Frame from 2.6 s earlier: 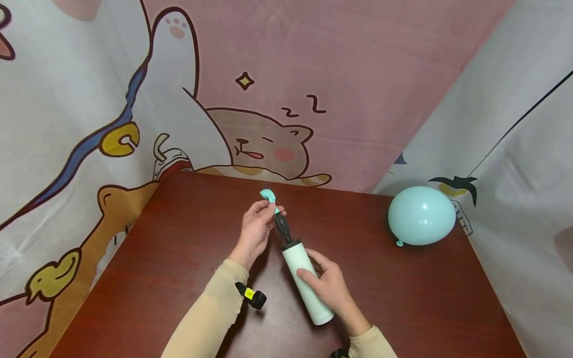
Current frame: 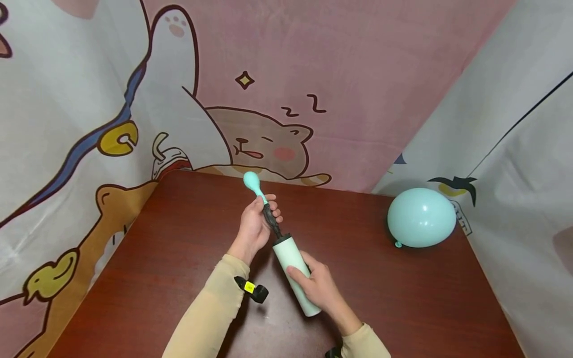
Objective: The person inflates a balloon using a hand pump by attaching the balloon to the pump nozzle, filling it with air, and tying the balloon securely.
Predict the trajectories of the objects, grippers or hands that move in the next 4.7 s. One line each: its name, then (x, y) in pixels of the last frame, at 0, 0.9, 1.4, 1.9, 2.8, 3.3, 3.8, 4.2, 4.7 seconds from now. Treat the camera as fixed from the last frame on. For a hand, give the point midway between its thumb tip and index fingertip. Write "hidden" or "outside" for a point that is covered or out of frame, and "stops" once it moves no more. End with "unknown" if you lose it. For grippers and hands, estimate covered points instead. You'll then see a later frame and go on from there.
light blue balloon: (252, 181) (252, 182) (233, 169) (247, 171) (226, 168) (242, 178) (249, 183) (256, 184) (247, 174)
mint and black hand pump: (292, 264) (291, 264) (290, 272) (295, 266) (290, 278) (289, 275) (296, 278) (293, 269) (294, 275)
left hand: (272, 197) (270, 197) (252, 184) (264, 186) (244, 180) (255, 193) (263, 200) (268, 201) (264, 193)
right hand: (295, 263) (292, 262) (296, 273) (300, 267) (297, 279) (295, 276) (299, 279) (294, 266) (300, 277)

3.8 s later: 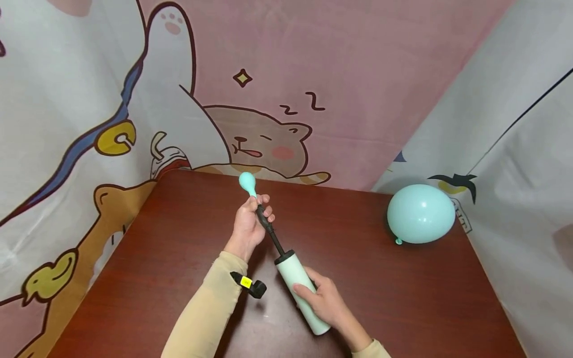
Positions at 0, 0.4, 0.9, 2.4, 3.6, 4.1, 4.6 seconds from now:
light blue balloon: (247, 182) (254, 183) (245, 173) (242, 171) (238, 164) (251, 176) (213, 159)
mint and black hand pump: (295, 277) (292, 268) (294, 274) (285, 268) (299, 261) (298, 253) (309, 266)
left hand: (262, 199) (267, 200) (263, 192) (258, 188) (258, 185) (270, 194) (237, 176)
right hand: (299, 278) (293, 265) (299, 276) (290, 268) (305, 262) (302, 251) (316, 269)

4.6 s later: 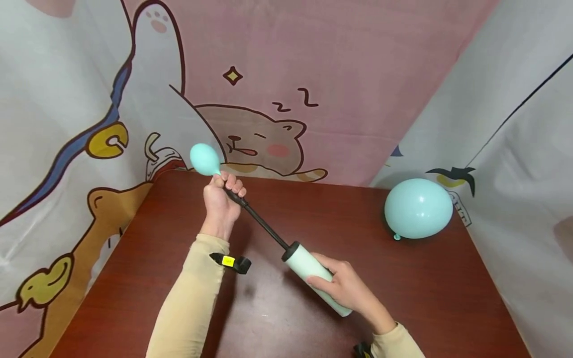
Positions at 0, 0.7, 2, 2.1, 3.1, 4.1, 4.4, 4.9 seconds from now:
light blue balloon: (205, 159) (242, 173) (242, 172) (241, 173) (234, 173) (199, 152) (223, 165) (244, 177)
mint and black hand pump: (304, 266) (293, 251) (293, 251) (293, 252) (297, 259) (302, 266) (294, 259) (295, 261)
left hand: (230, 176) (264, 195) (263, 196) (263, 196) (257, 197) (225, 176) (249, 190) (266, 204)
right hand: (312, 268) (297, 250) (296, 249) (297, 251) (303, 260) (309, 271) (301, 261) (301, 260)

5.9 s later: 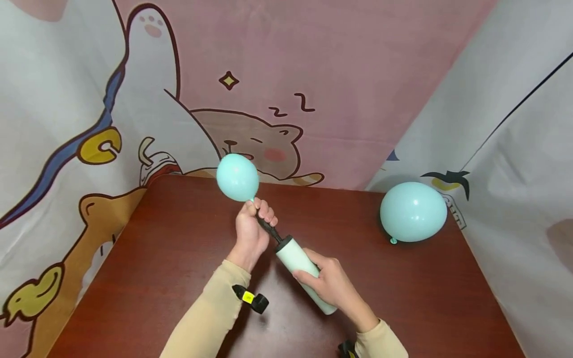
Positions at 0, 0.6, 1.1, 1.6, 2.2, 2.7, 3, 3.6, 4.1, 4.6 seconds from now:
light blue balloon: (237, 177) (229, 169) (210, 165) (228, 188) (216, 168) (204, 165) (237, 181) (223, 179) (207, 167) (230, 175)
mint and black hand pump: (298, 264) (301, 266) (304, 274) (289, 268) (291, 266) (298, 271) (296, 267) (287, 269) (291, 275) (294, 267)
left hand: (260, 203) (253, 199) (234, 191) (253, 213) (243, 199) (235, 193) (264, 212) (250, 209) (235, 199) (254, 203)
right hand: (302, 264) (308, 269) (311, 281) (292, 267) (297, 270) (305, 275) (299, 266) (290, 270) (298, 279) (297, 267)

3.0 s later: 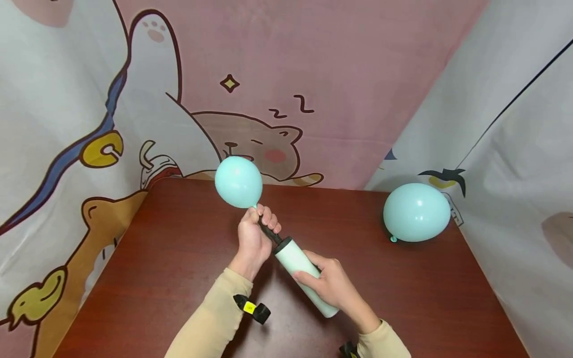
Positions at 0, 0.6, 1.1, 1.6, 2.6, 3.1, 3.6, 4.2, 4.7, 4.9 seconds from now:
light blue balloon: (238, 182) (225, 179) (209, 168) (231, 176) (234, 170) (236, 172) (214, 166) (225, 170) (214, 167) (237, 177)
mint and black hand pump: (298, 266) (289, 267) (293, 273) (296, 265) (311, 267) (304, 263) (310, 265) (302, 259) (307, 264) (302, 256)
left hand: (266, 212) (252, 209) (237, 199) (255, 203) (260, 198) (262, 204) (245, 195) (254, 203) (247, 197) (265, 207)
right hand: (301, 264) (292, 269) (300, 277) (299, 265) (316, 269) (311, 265) (316, 267) (308, 262) (314, 266) (306, 259)

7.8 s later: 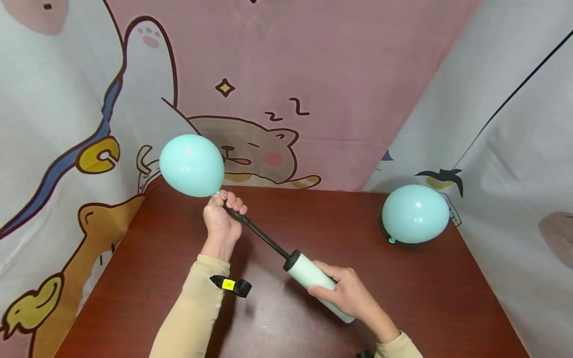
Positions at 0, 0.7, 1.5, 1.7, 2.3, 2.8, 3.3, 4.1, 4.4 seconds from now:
light blue balloon: (192, 165) (232, 175) (210, 171) (236, 175) (186, 163) (232, 177) (201, 165) (231, 174) (215, 167)
mint and black hand pump: (307, 274) (298, 264) (299, 268) (299, 265) (307, 272) (300, 265) (305, 272) (300, 261) (302, 265)
left hand: (230, 198) (264, 214) (246, 205) (263, 213) (226, 197) (262, 213) (240, 203) (265, 212) (252, 207)
right hand: (315, 277) (301, 264) (305, 270) (301, 264) (315, 277) (302, 266) (313, 274) (303, 262) (309, 268)

